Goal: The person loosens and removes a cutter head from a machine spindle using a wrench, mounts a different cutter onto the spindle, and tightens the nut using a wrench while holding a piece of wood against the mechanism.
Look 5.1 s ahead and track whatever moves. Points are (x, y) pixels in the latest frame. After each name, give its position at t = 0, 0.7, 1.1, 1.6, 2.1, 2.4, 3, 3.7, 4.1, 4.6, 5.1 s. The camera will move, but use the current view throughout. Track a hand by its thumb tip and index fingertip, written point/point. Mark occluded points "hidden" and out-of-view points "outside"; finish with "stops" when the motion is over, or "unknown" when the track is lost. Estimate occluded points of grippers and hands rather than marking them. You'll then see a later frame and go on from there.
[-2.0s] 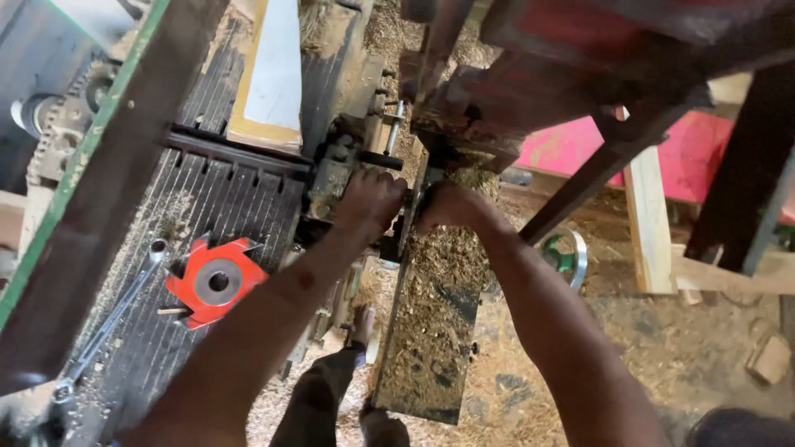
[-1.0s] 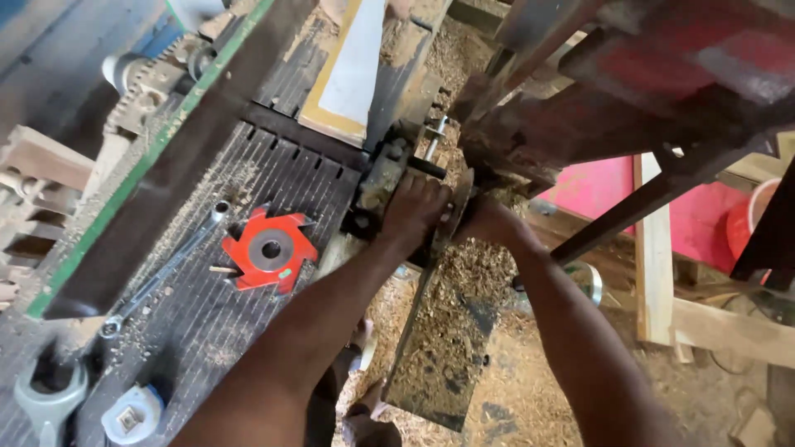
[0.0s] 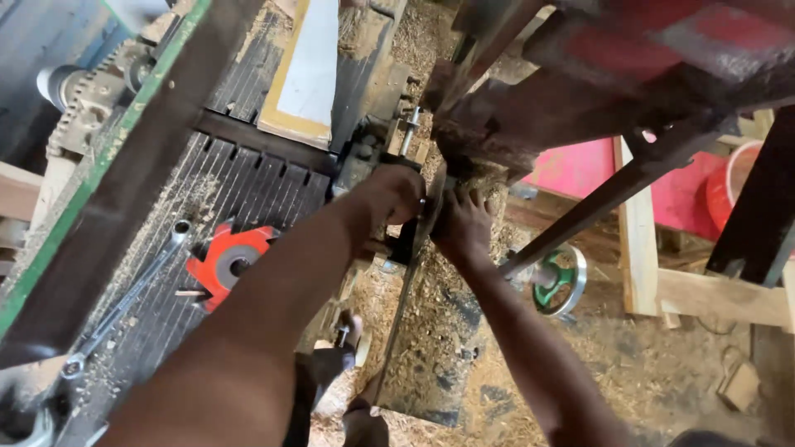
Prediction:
large open-ended wrench: (35, 432) (35, 432) (35, 432) (35, 432) outside outside outside outside outside outside (447, 442)
left hand: (392, 213)/(398, 214) (417, 196)/(415, 185) (416, 200)/(417, 196) (256, 392)/(262, 362) outside/(99, 441) (136, 438)/(92, 428) (42, 437)/(17, 423) outside outside outside/(338, 407) outside/(339, 414)
right hand: (426, 211)/(441, 186) (434, 223)/(441, 209) (426, 215)/(442, 185) (402, 341)/(408, 324) (315, 407)/(305, 384) (348, 430)/(344, 405) (404, 434)/(400, 402) (417, 418)/(421, 399) (496, 431)/(489, 427) (468, 400)/(465, 401) (437, 420)/(434, 428)

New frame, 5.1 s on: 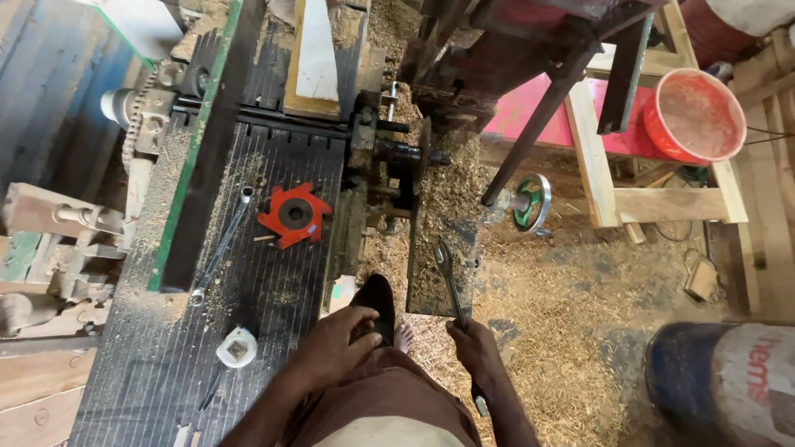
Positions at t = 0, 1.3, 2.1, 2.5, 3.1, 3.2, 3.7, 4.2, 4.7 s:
large open-ended wrench: (460, 320) (496, 123) (478, 224) (447, 237) (452, 233) (450, 229) (441, 207) (463, 187) (460, 200)
yellow and white wooden board: (314, 55) (314, 55) (314, 55) (314, 55) (314, 55) (314, 55) (310, 21) (316, 16) (282, 55)
left hand: (377, 338)/(373, 314) (425, 149)/(420, 154) (416, 170)/(420, 158) (420, 174)/(420, 164) (413, 168)/(414, 162) (417, 163)/(419, 160) (341, 64)/(301, 31) (342, 75)/(291, 26) (322, 126)/(265, 92)
right hand: (450, 324)/(449, 334) (476, 128)/(474, 130) (460, 210)/(465, 221) (444, 223)/(449, 227) (448, 231)/(455, 228) (446, 227)/(452, 225) (431, 201)/(436, 208) (454, 178)/(447, 178) (447, 193)/(442, 194)

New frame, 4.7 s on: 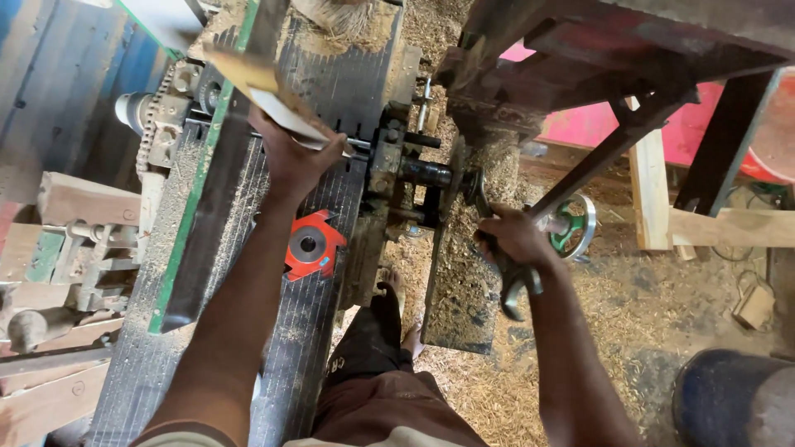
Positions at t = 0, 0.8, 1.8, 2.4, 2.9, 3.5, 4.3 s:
large open-ended wrench: (497, 246) (475, 261) (461, 263) (484, 270) (486, 271) (510, 160) (527, 199)
yellow and white wooden board: (276, 97) (265, 142) (262, 176) (277, 95) (282, 97) (281, 112) (283, 109)
dark metal spindle nut: (472, 183) (472, 183) (472, 183) (472, 183) (478, 203) (471, 203) (480, 202)
left hand: (339, 139)/(271, 96) (331, 163)/(256, 126) (328, 177)/(312, 158) (340, 136)/(276, 102) (347, 138)/(282, 98) (346, 143)/(283, 106) (347, 144)/(274, 106)
right hand: (482, 224)/(476, 221) (472, 258)/(481, 239) (453, 258)/(457, 256) (475, 251)/(485, 227) (494, 308)/(474, 302) (503, 142)/(508, 140) (515, 196)/(509, 198)

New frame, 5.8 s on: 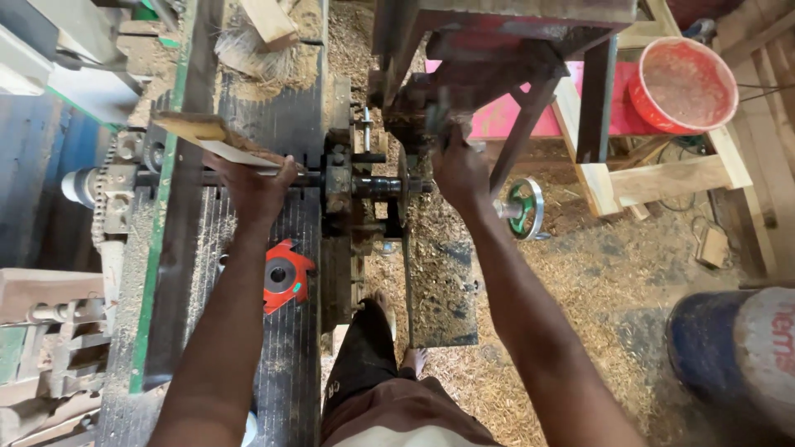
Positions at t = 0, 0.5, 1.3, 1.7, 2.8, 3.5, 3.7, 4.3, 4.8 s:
large open-ended wrench: (441, 143) (451, 263) (442, 257) stops
yellow and white wooden board: (226, 143) (217, 141) (220, 145) (210, 133) (224, 103) (220, 85) (224, 75) (233, 69) (229, 62)
left hand: (291, 163)/(215, 135) (287, 160)/(215, 140) (280, 159)/(223, 143) (282, 152)/(222, 135) (287, 138)/(221, 112) (282, 127)/(212, 97) (283, 121)/(216, 88) (280, 108)/(213, 93) (279, 108)/(212, 96)
right hand: (437, 147)/(455, 127) (446, 235)/(455, 224) (404, 198)/(404, 188) (409, 206)/(412, 199) (407, 196)/(414, 187) (406, 186)/(408, 168) (403, 208)/(405, 209) (409, 201)/(416, 202) (411, 209)/(421, 210)

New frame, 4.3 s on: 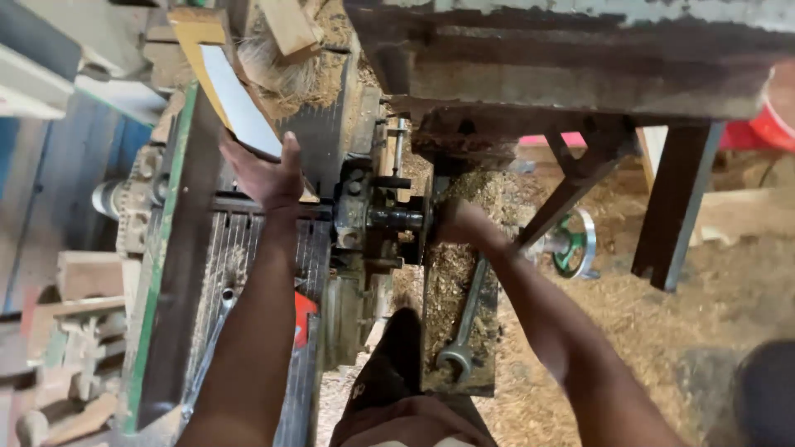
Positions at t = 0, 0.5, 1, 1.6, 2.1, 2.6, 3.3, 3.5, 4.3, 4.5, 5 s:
yellow and white wooden board: (234, 99) (229, 91) (237, 104) (235, 92) (251, 94) (272, 107) (265, 108) (254, 101) (233, 100) (238, 103) (240, 103)
left hand: (285, 138)/(214, 127) (284, 137)/(214, 128) (287, 146)/(220, 126) (285, 140)/(213, 117) (293, 136)/(223, 117) (301, 139)/(243, 118) (291, 136)/(234, 118) (290, 135)/(227, 120) (280, 138)/(213, 121) stops
right hand: (427, 232)/(437, 231) (430, 241)/(442, 240) (430, 244)/(443, 240) (423, 235)/(422, 218) (426, 253)/(429, 240) (425, 242)/(428, 232) (422, 232)/(431, 226) (426, 220)/(430, 201) (433, 229)/(429, 207) (425, 220)/(425, 204) (433, 223)/(431, 204)

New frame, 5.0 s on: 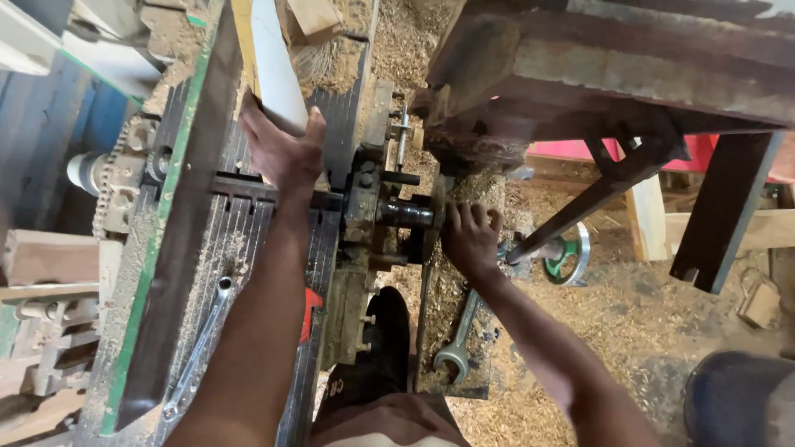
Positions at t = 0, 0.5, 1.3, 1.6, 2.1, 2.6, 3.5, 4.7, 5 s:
yellow and white wooden board: (272, 72) (274, 78) (271, 68) (269, 60) (263, 53) (267, 72) (275, 70) (269, 73) (268, 67)
right hand: (449, 220)/(450, 201) (440, 223)/(444, 206) (434, 234)/(429, 223) (442, 218)/(443, 199) (438, 213)/(444, 189) (436, 217)/(440, 196) (438, 218)/(447, 216) (438, 224)/(439, 206) (427, 241)/(430, 232)

